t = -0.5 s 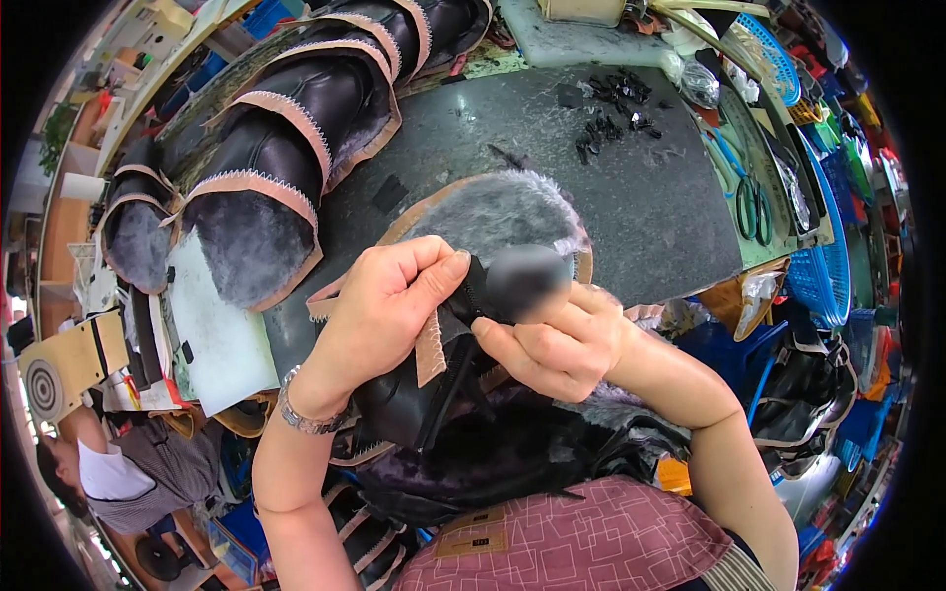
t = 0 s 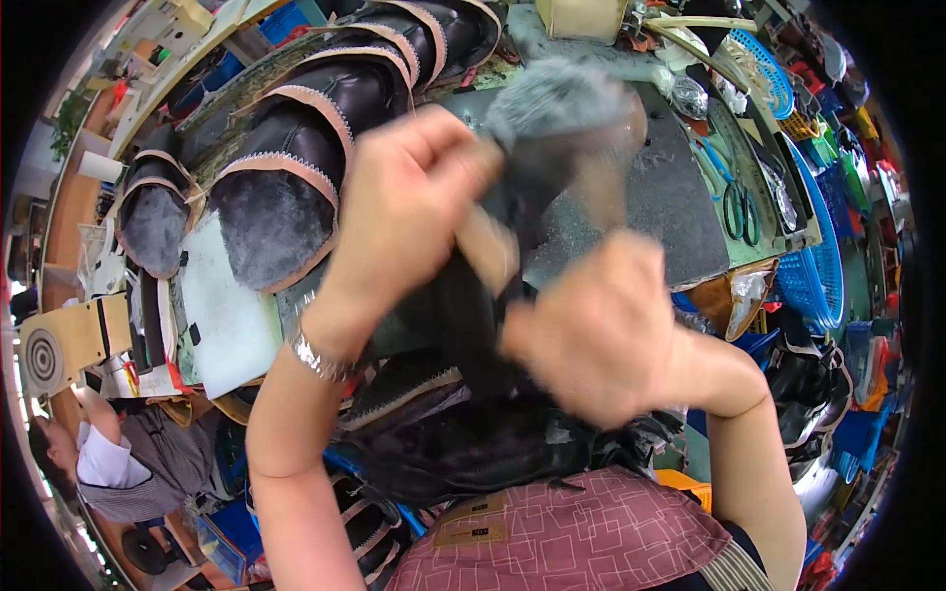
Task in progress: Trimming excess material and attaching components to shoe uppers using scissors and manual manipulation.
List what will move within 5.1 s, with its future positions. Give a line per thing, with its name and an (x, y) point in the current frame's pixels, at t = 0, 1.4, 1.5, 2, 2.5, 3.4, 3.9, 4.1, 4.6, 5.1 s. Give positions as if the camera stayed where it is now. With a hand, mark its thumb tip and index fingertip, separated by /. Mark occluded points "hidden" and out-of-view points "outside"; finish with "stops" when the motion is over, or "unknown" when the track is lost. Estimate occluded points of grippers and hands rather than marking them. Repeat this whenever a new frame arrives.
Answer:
black fur-lined boot upper: (510, 222) (579, 275) (567, 291) (552, 249) (572, 269) (555, 276) (557, 280) (557, 287) (548, 297) (542, 295)
left hand: (493, 151)/(480, 164) (513, 349)/(503, 293) (519, 366)/(510, 326) (471, 272)/(429, 196) (587, 236)/(583, 246) (546, 223)/(551, 252) (538, 232)/(551, 260) (549, 247)/(543, 273) (540, 264)/(533, 294) (524, 244)/(511, 291)
right hand: (557, 358)/(549, 333) (663, 242)/(698, 147) (652, 244)/(688, 139) (654, 271)/(662, 236) (605, 293)/(618, 278) (559, 299)/(558, 298) (550, 290)/(556, 287) (558, 294)/(560, 292) (550, 295)/(544, 298) (560, 317)/(543, 317)

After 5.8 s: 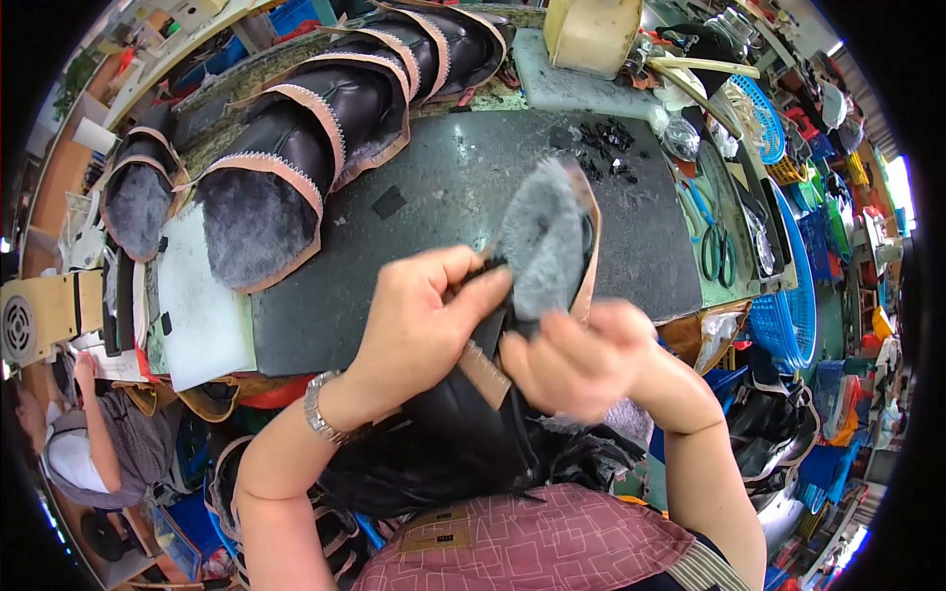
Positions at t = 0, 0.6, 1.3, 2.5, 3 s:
black fur-lined boot upper: (503, 318) (543, 299) (559, 270) (492, 285) (500, 285)
green-handled scissors: (715, 241) (715, 241) (715, 241) (649, 278) (632, 295)
left hand: (498, 279)/(475, 304) (486, 380)/(494, 356) (469, 294)/(476, 278) (541, 241)/(529, 236) (543, 239)/(532, 235)
right hand: (528, 353)/(514, 353) (629, 276)/(677, 175) (626, 325)/(681, 238) (669, 320)/(674, 257) (635, 340)/(671, 308)

